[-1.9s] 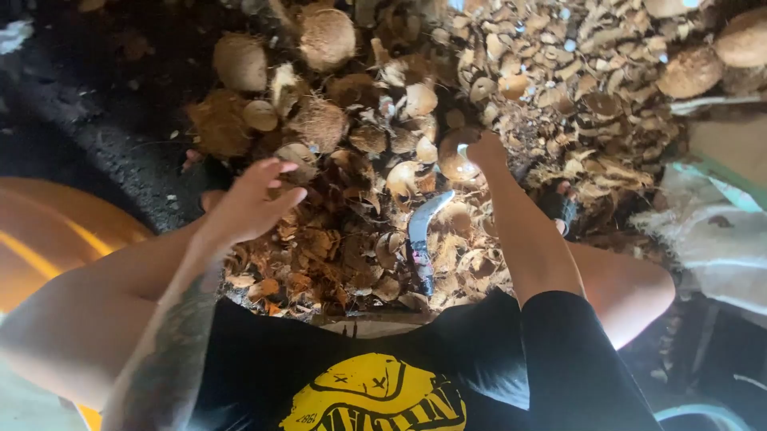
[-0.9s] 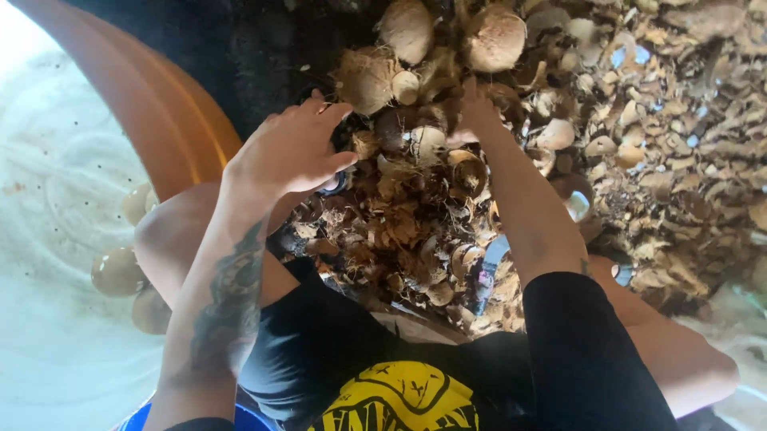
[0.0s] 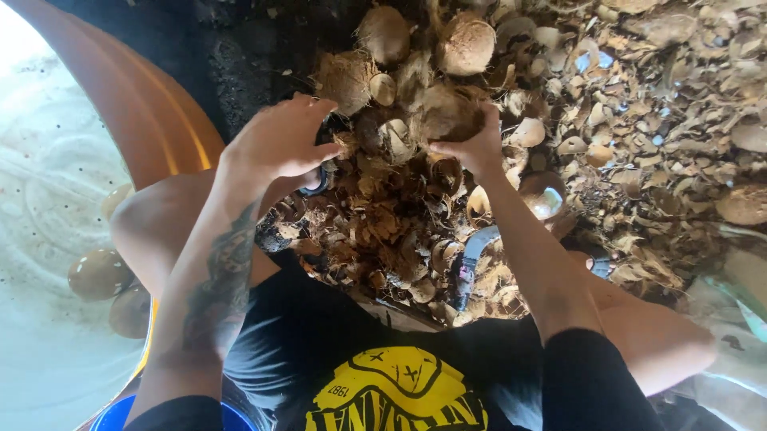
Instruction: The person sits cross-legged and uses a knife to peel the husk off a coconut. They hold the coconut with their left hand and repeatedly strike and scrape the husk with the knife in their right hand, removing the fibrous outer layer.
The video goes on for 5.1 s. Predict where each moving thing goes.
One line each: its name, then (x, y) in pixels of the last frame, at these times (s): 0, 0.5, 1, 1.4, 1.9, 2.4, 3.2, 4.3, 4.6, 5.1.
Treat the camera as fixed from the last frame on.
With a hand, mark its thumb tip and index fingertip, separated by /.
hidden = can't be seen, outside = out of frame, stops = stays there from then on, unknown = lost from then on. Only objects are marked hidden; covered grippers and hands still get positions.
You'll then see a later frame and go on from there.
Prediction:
brown fibrous coconut: (448, 115) (446, 175) (419, 200) (418, 199) (414, 204) (411, 210) (389, 189) (409, 212) (383, 171) (418, 216)
curved knife with purple handle: (470, 263) (470, 254) (471, 246) (483, 237) (551, 286) (499, 269) (452, 255) (448, 238) (450, 232) (447, 240)
left hand: (338, 149)/(331, 109) (453, 210)/(434, 138) (432, 197)/(421, 162) (417, 197)/(419, 157) (416, 207)/(405, 169) (422, 192)/(417, 171) (390, 155)/(385, 149) (425, 176)/(415, 168) (362, 139)/(366, 139) (400, 184)/(413, 176)
right hand: (431, 147)/(476, 104) (443, 202)/(462, 178) (441, 281)/(468, 264) (461, 248)/(467, 254) (485, 300)/(483, 305) (470, 299)/(457, 298) (440, 285)/(432, 282) (437, 256)/(437, 260) (437, 260)/(443, 257) (440, 267)/(441, 267)

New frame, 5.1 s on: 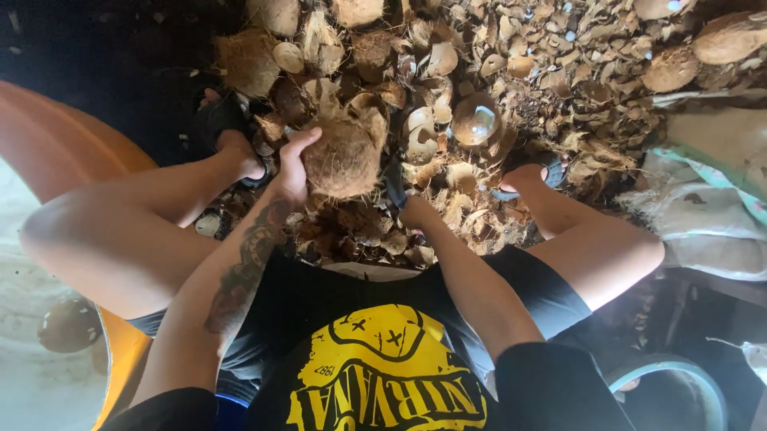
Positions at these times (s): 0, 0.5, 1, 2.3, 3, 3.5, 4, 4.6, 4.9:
brown fibrous coconut: (340, 157) (361, 201) (357, 185) (369, 202) (360, 174) (364, 183) (373, 198) (412, 197) (419, 194)
curved knife with purple handle: (395, 187) hidden hidden (412, 248) stops
left hand: (311, 129)/(330, 125) (363, 143)/(356, 177) (376, 180)/(370, 149) (347, 178)/(395, 157) (358, 143)/(349, 146) (360, 130)/(366, 145) (383, 189)/(402, 141) (416, 219)/(436, 164) (418, 205)/(434, 157)
right hand: (400, 217)/(402, 218) (428, 135)/(396, 143) (441, 126)/(395, 155) (495, 129)/(462, 162) (428, 129)/(420, 136) (415, 144)/(383, 169) (471, 137)/(419, 185) (555, 138)/(509, 138) (565, 117)/(497, 123)

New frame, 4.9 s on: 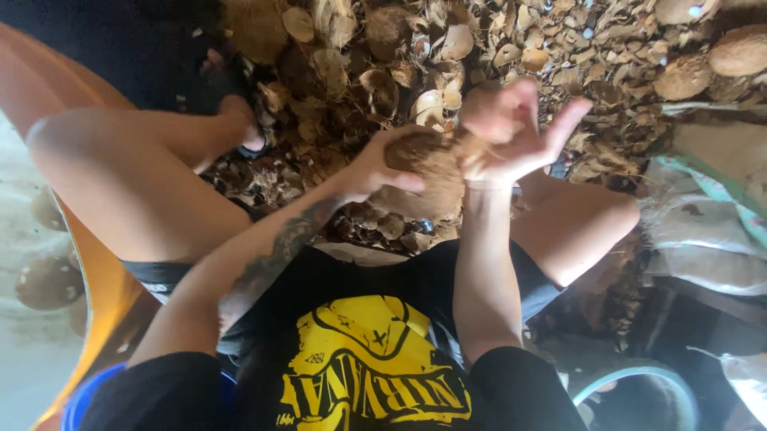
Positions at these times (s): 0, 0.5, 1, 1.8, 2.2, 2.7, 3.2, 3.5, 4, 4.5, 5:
brown fibrous coconut: (424, 175) (376, 170) (373, 166) (337, 131) (337, 122) (364, 129) (359, 135) (356, 140) (348, 131) (368, 155) (386, 158)
left hand: (423, 186)/(443, 139) (396, 178)/(402, 143) (385, 183)/(396, 128) (301, 104)/(347, 97) (294, 92)/(349, 90) (345, 93)/(355, 99) (352, 108)/(363, 118) (343, 109)/(370, 128) (315, 108)/(365, 113) (366, 116)/(366, 116) (386, 149)/(388, 109)
right hand: (586, 102)/(517, 102) (404, 119)/(402, 116) (457, 89)/(438, 118) (508, 123)/(519, 116) (467, 174)/(483, 155) (375, 156)/(397, 105) (361, 154)/(370, 132) (365, 136)/(367, 132) (371, 115)/(367, 95) (370, 140)/(364, 131) (474, 109)/(470, 106)

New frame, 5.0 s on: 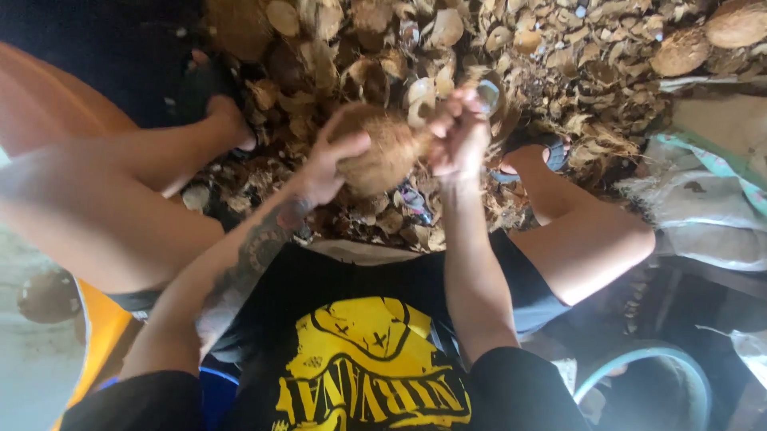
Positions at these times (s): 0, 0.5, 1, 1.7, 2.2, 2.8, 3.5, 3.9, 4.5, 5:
brown fibrous coconut: (376, 151) (346, 141) (342, 115) (337, 118) (339, 128) (338, 129) (341, 128) (342, 133) (367, 131) (374, 130)
curved knife with purple handle: (411, 199) (411, 199) (393, 168) (464, 124) (403, 190) (417, 186) (518, 218) (424, 185) (416, 209) (434, 206)
left hand: (375, 141)/(375, 101) (331, 118)/(342, 95) (318, 83)/(334, 76) (309, 90)/(322, 92) (331, 101)/(328, 93) (317, 98)/(333, 106) (324, 95)/(347, 102) (332, 102)/(343, 103) (359, 101)/(359, 88) (380, 111)/(365, 92)
right hand: (463, 96)/(459, 92) (520, 124)/(512, 128) (394, 207)/(406, 177) (425, 185)/(422, 178) (382, 229)/(385, 238) (390, 240)/(387, 248) (416, 241)/(423, 225) (394, 240)/(394, 251) (396, 255)/(394, 258) (407, 247)/(405, 242)

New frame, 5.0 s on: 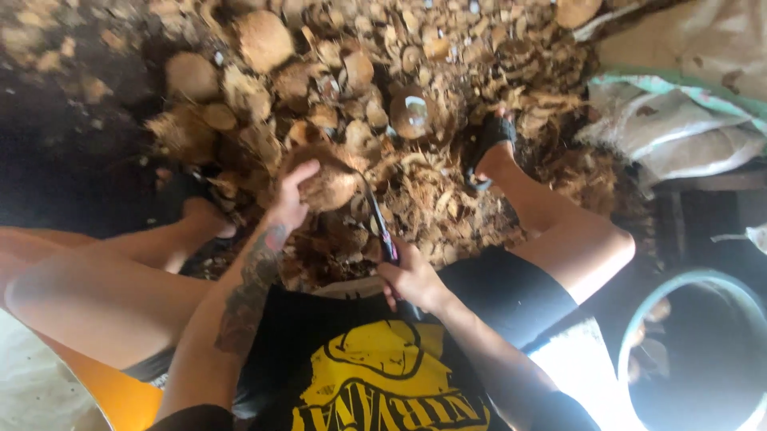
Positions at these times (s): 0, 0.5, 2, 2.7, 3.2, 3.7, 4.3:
brown fibrous coconut: (324, 178) (311, 183) (308, 189) (307, 180) (294, 181) (296, 190) (287, 193)
curved knife with purple handle: (381, 225) (367, 223) (353, 247) (452, 239) (372, 234) (353, 227) (341, 219)
left hand: (319, 161)/(306, 149) (299, 165)/(306, 161) (302, 180)/(295, 150) (292, 169)/(299, 149) (260, 158)/(290, 154) (281, 161)/(290, 163) (267, 158)/(287, 169)
right hand: (379, 270)/(375, 266) (372, 258)/(369, 243) (349, 299)/(353, 301) (421, 334)/(411, 345) (372, 273)/(368, 274) (367, 275)/(366, 274) (365, 260)/(359, 258)

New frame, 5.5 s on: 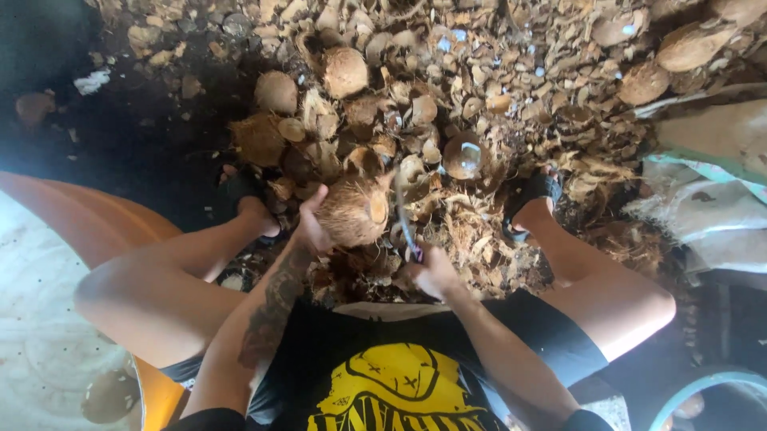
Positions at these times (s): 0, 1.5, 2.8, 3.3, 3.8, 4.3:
brown fibrous coconut: (352, 212) (332, 208) (330, 208) (332, 210) (335, 211) (331, 201)
curved knife with purple handle: (406, 227) (429, 251) (381, 251) (393, 249) (457, 262) (428, 231)
left hand: (323, 179)/(364, 186) (314, 179)/(336, 188) (319, 192)/(326, 181) (313, 181)/(331, 185) (310, 186)/(341, 188) (296, 174)/(332, 178)
right hand: (403, 272)/(403, 268) (384, 275)/(383, 271) (383, 274)/(383, 277) (391, 281)/(389, 284) (403, 286)/(403, 292) (408, 266)/(408, 266)

